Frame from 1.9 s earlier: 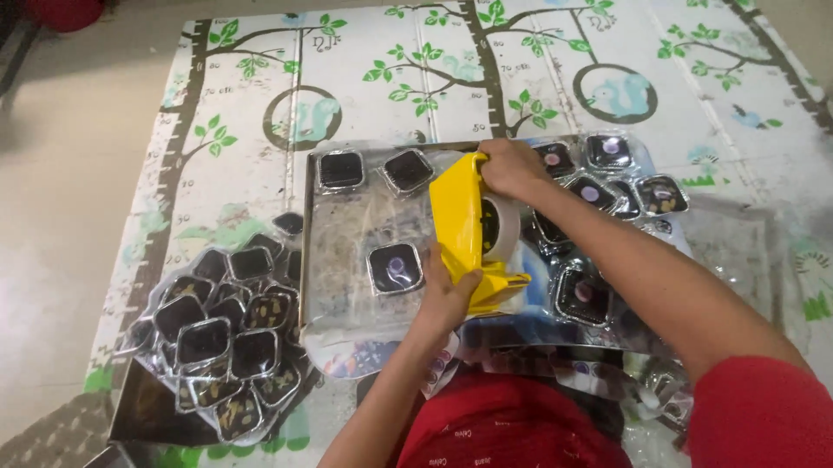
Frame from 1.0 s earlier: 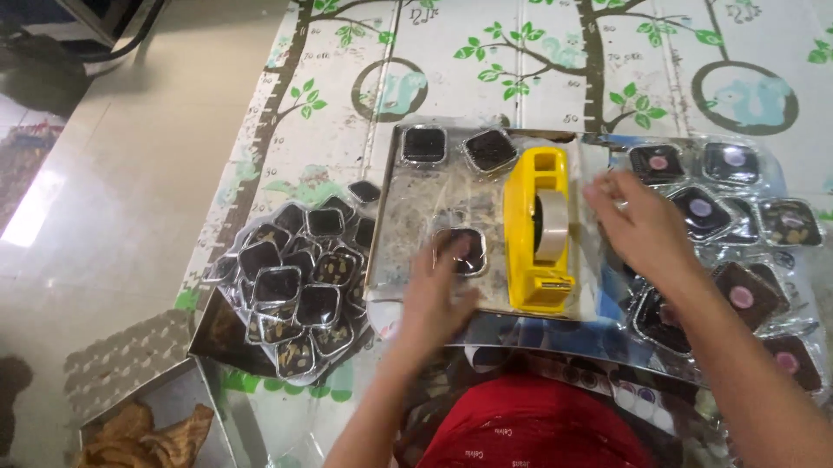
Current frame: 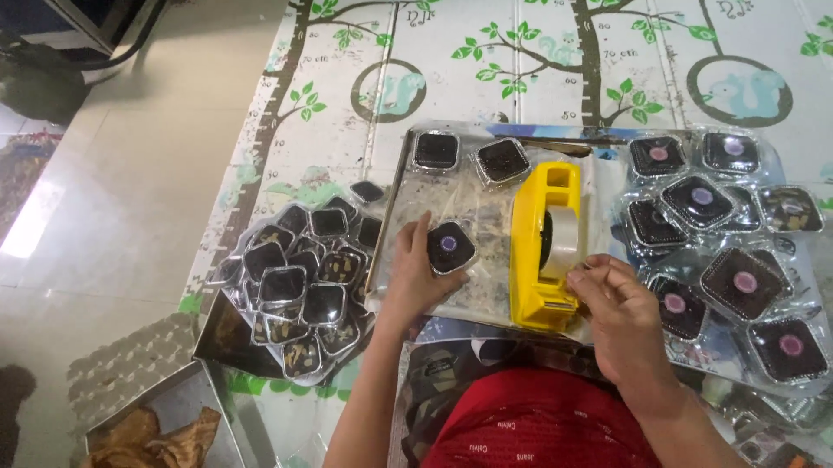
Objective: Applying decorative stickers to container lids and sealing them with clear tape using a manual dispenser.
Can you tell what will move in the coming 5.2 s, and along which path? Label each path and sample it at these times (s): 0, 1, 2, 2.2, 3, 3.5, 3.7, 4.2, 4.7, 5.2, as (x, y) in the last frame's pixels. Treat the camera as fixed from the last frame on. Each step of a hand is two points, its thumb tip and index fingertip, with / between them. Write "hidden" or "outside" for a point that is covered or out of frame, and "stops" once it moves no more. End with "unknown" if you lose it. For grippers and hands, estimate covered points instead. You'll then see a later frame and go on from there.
yellow tape dispenser: (547, 246) (556, 220) (554, 209) stops
foil container with purple sticker: (449, 247) (457, 232) (457, 232) (457, 232) (501, 285) (477, 284) (479, 289) (475, 289) (473, 296) (486, 297)
lined metal baking tray: (479, 234) (486, 216) stops
left hand: (467, 284)/(427, 214) (524, 300)/(509, 301) (483, 274)/(443, 234) (479, 262)/(422, 203) (525, 311)/(458, 233) (506, 298)/(431, 237) (502, 305)/(436, 243) (504, 310)/(434, 245) (505, 317)/(423, 243) (501, 322)/(431, 232)
right hand: (569, 271)/(571, 285) (567, 238)/(576, 255) (601, 328)/(596, 330) (582, 336)/(576, 336) (539, 308)/(567, 256) (523, 342)/(529, 342) (506, 314)/(520, 319) (504, 306)/(519, 307) (510, 311)/(522, 307) (486, 329)/(519, 285)

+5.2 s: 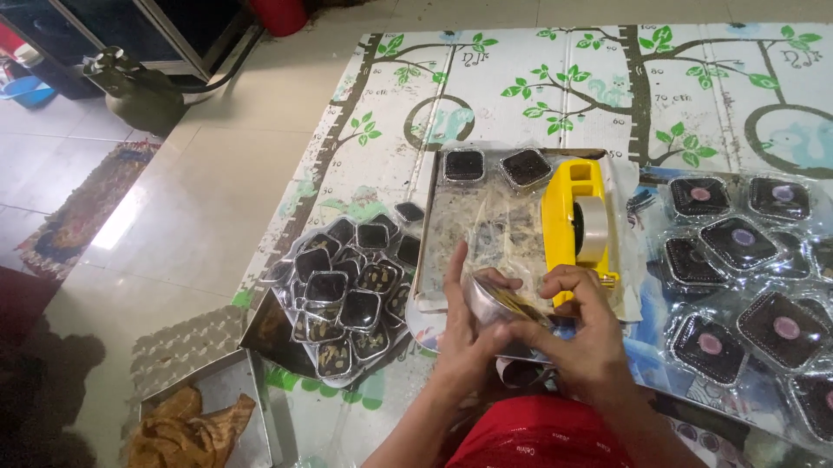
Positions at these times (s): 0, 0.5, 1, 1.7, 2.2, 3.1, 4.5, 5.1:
foil container with purple sticker: (508, 306) (508, 303) (511, 308) (506, 309) (511, 314) (512, 313) (524, 322) (501, 305)
left hand: (516, 323)/(460, 240) (484, 298)/(461, 250) (464, 284)/(496, 259) (469, 287)/(496, 266) (480, 292)/(514, 280) (469, 285)/(515, 280) (498, 296)/(527, 288) (518, 320)/(477, 266)
right hand: (507, 339)/(543, 300) (549, 336)/(569, 271) (535, 348)/(542, 303) (523, 341)/(536, 312) (537, 327)/(539, 315) (545, 350)/(539, 345) (561, 329)/(575, 288) (518, 365)/(516, 310)

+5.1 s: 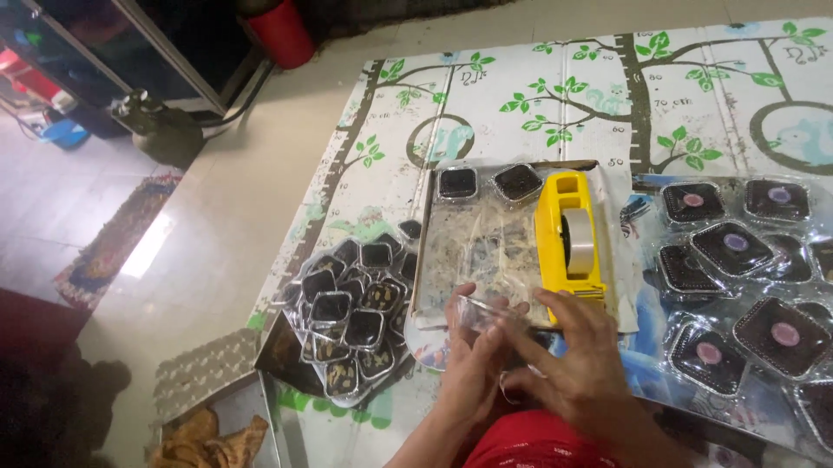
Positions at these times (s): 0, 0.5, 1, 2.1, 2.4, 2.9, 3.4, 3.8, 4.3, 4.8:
foil container with purple sticker: (492, 320) (521, 315) (545, 297) (605, 305) (602, 317) (601, 360) (603, 333) (513, 333) (538, 347) (567, 360)
left hand: (505, 335)/(466, 282) (526, 342)/(505, 253) (539, 306)/(522, 254) (551, 321)/(554, 309) (568, 319)/(567, 314) (581, 373)/(575, 327) (537, 310)/(544, 274) (503, 322)/(501, 290) (541, 372)/(519, 322) (520, 356)/(521, 336)
right hand: (506, 380)/(501, 325) (544, 347)/(529, 308) (548, 336)/(571, 284) (624, 326)/(615, 297) (622, 334)/(594, 307) (620, 370)/(584, 322) (598, 363)/(624, 314) (596, 338)/(621, 302) (551, 383)/(547, 323) (573, 372)/(581, 318)

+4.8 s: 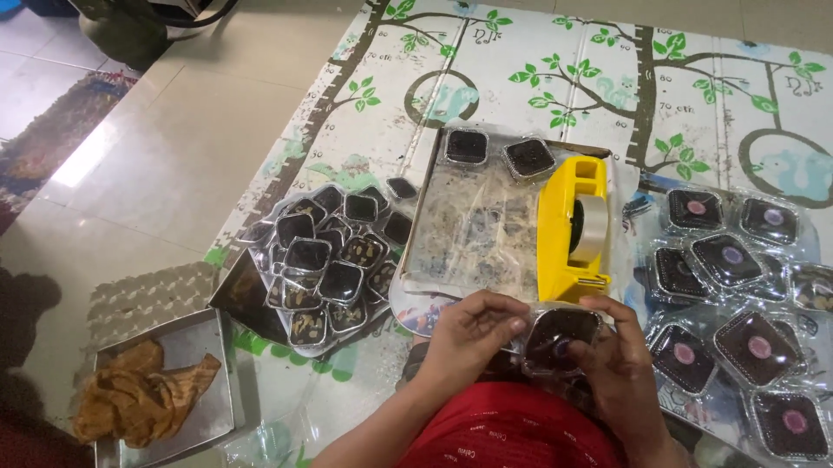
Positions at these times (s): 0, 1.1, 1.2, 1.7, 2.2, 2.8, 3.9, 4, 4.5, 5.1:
foil container with purple sticker: (564, 341) (573, 337) (568, 335) (520, 322) (504, 306) (493, 301) (551, 322) (549, 320) (536, 329) (524, 328)
left hand: (520, 330)/(522, 311) (479, 365)/(484, 352) (488, 381)/(486, 380) (503, 308)/(521, 279) (487, 292)/(510, 275) (505, 310)/(499, 276) (551, 340)/(565, 305) (544, 337)/(558, 303) (523, 343)/(545, 313) (524, 358)/(531, 310)
right hand: (567, 353)/(582, 301) (579, 352)/(621, 303) (572, 352)/(623, 299) (529, 344)/(549, 285) (562, 334)/(590, 276) (608, 278)/(603, 285) (600, 293)/(598, 299) (597, 307)/(596, 310) (575, 326)/(581, 342) (570, 364)/(579, 375)

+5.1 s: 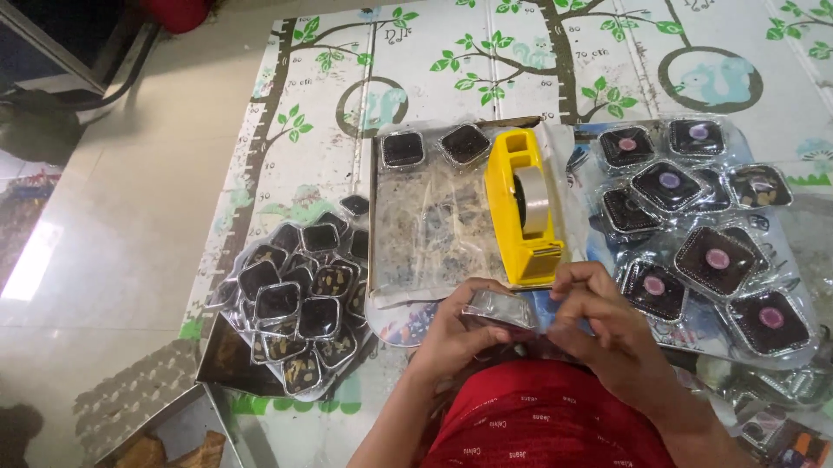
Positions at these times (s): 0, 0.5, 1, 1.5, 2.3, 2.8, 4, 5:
left hand: (508, 343)/(504, 294) (518, 344)/(509, 297) (489, 330)/(496, 292) (473, 313)/(486, 300) (480, 331)/(507, 309) (468, 324)/(507, 307) (502, 341)/(507, 301) (515, 341)/(512, 296)
right hand: (550, 338)/(561, 345) (539, 325)/(547, 338) (524, 330)/(533, 316) (524, 391)/(502, 303) (544, 316)/(512, 281) (561, 309)/(526, 274) (579, 298)/(542, 274) (522, 348)/(523, 288)

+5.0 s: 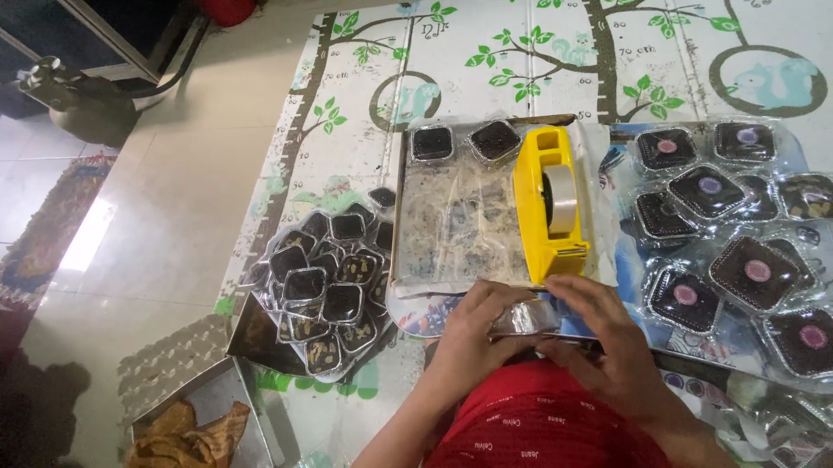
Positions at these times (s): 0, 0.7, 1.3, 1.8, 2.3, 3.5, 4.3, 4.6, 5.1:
foil container with purple sticker: (525, 319) (522, 307) (502, 318) (509, 335) (499, 315) (560, 292) (562, 290) (559, 290) (515, 326)
left hand: (531, 342)/(531, 296) (509, 321)/(509, 296) (482, 305)/(496, 284) (487, 292)/(509, 287) (500, 334)/(491, 291) (576, 311)/(559, 277) (577, 310)/(558, 277) (574, 312)/(555, 282) (525, 351)/(520, 306)
right hand: (538, 349)/(543, 289) (548, 331)/(560, 283) (541, 340)/(541, 291) (527, 354)/(515, 308) (552, 324)/(556, 290) (558, 234)/(568, 245) (564, 236)/(573, 254) (578, 291)/(582, 296) (577, 305)/(586, 316)

